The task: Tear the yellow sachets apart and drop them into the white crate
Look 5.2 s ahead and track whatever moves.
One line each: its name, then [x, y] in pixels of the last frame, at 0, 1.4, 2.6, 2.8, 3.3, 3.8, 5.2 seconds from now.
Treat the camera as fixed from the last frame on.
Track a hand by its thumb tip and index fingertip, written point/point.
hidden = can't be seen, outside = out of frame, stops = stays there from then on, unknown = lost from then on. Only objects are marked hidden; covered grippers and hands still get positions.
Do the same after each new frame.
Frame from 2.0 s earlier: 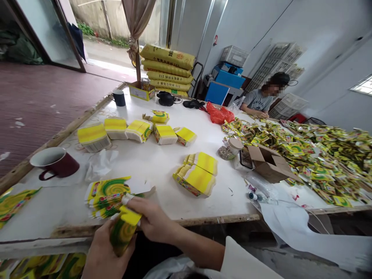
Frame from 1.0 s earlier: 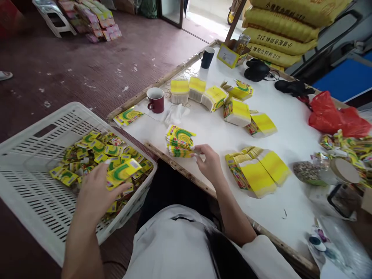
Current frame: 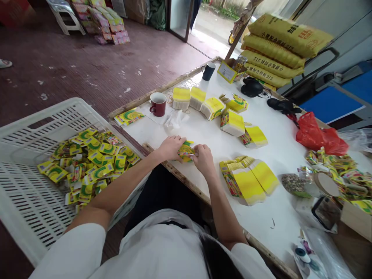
yellow and green packet: [186, 150] [193, 174] [189, 169] [188, 170] hidden hidden hidden
yellow and green packet: hidden [181, 143] [181, 143] [181, 143] [180, 145] [175, 144] [160, 154]
left hand: [181, 161]/[185, 143] [197, 197]/[194, 154] [187, 175]/[185, 160] [188, 178]/[186, 161] unknown
right hand: [192, 155]/[192, 151] [209, 175]/[198, 177] [195, 174]/[192, 160] [198, 179]/[192, 174] [183, 159]/[187, 144] [182, 151]/[179, 148] [158, 181]/[168, 166]

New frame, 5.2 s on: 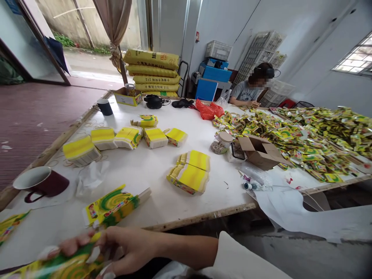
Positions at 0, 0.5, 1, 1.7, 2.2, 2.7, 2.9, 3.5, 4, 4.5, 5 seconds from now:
yellow and green packet: [67, 262] [82, 248] [114, 247] [122, 234] [118, 241] outside hidden hidden hidden hidden hidden
yellow and green packet: [108, 205] [108, 205] [108, 205] [108, 205] [108, 205] [112, 207] [116, 202] [75, 278] [105, 258] [126, 245] [121, 242]
right hand: outside/[98, 256] [117, 227]/[112, 229] [107, 248]/[118, 204] [126, 231]/[114, 210] [128, 244]/[118, 231] [131, 202]/[129, 196] [132, 203]/[130, 197] outside/[114, 262] [130, 235]/[124, 246] [122, 234]/[113, 231] [130, 234]/[107, 232]

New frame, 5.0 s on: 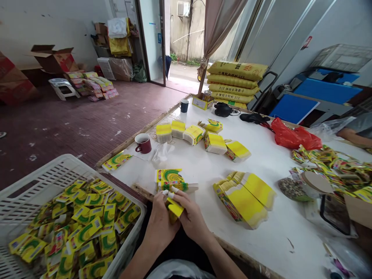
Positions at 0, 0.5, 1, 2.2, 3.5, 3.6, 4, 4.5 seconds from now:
yellow and green packet: [174, 208] [174, 206] [108, 193] hidden hidden hidden hidden hidden
yellow and green packet: [169, 176] [169, 176] [170, 177] [156, 196] [159, 198] [160, 199] [161, 207] [176, 211]
left hand: [175, 213]/[168, 192] [174, 216]/[171, 196] [136, 199]/[95, 191] [150, 208]/[146, 183] [156, 200]/[155, 193] [156, 197]/[155, 193] [164, 222]/[155, 188] [171, 218]/[172, 198]
right hand: [179, 207]/[169, 194] [179, 215]/[175, 208] [183, 185]/[182, 175] [173, 200]/[177, 197] [166, 210]/[168, 201] [175, 203]/[170, 198] [174, 207]/[164, 207] [178, 202]/[168, 187]

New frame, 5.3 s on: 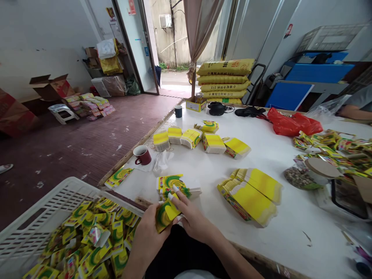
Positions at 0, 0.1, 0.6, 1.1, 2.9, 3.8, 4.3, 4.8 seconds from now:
yellow and green packet: [167, 214] [167, 215] [156, 215] hidden hidden hidden hidden hidden
yellow and green packet: [170, 183] [170, 183] [170, 183] [169, 185] [162, 212] [182, 223] [174, 210] [164, 213]
left hand: [169, 218]/[163, 205] [167, 221]/[162, 206] [154, 224]/[148, 209] [166, 208]/[163, 196] [156, 209]/[154, 206] [180, 230]/[181, 212] [173, 216]/[168, 200] [162, 218]/[152, 205]
right hand: [177, 214]/[167, 199] [179, 215]/[168, 208] [174, 211]/[174, 186] [184, 194]/[176, 189] [166, 223]/[168, 211] [182, 224]/[168, 204] [183, 209]/[172, 192] [176, 212]/[176, 188]

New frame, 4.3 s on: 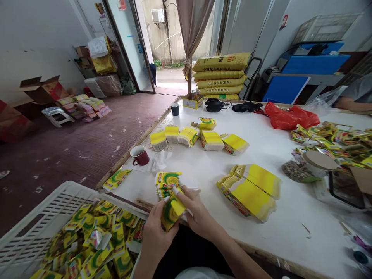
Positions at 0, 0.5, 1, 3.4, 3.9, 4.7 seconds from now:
yellow and green packet: [173, 211] [163, 213] hidden hidden hidden hidden
yellow and green packet: [169, 180] [169, 180] [169, 182] [161, 208] [171, 212] [184, 216]
left hand: [173, 216]/[166, 201] [161, 219]/[150, 207] [159, 199]/[152, 189] unknown
right hand: [181, 208]/[170, 192] [175, 212]/[174, 188] [184, 191]/[181, 186] [168, 221]/[174, 209] [187, 209]/[177, 213] [184, 213]/[171, 202]

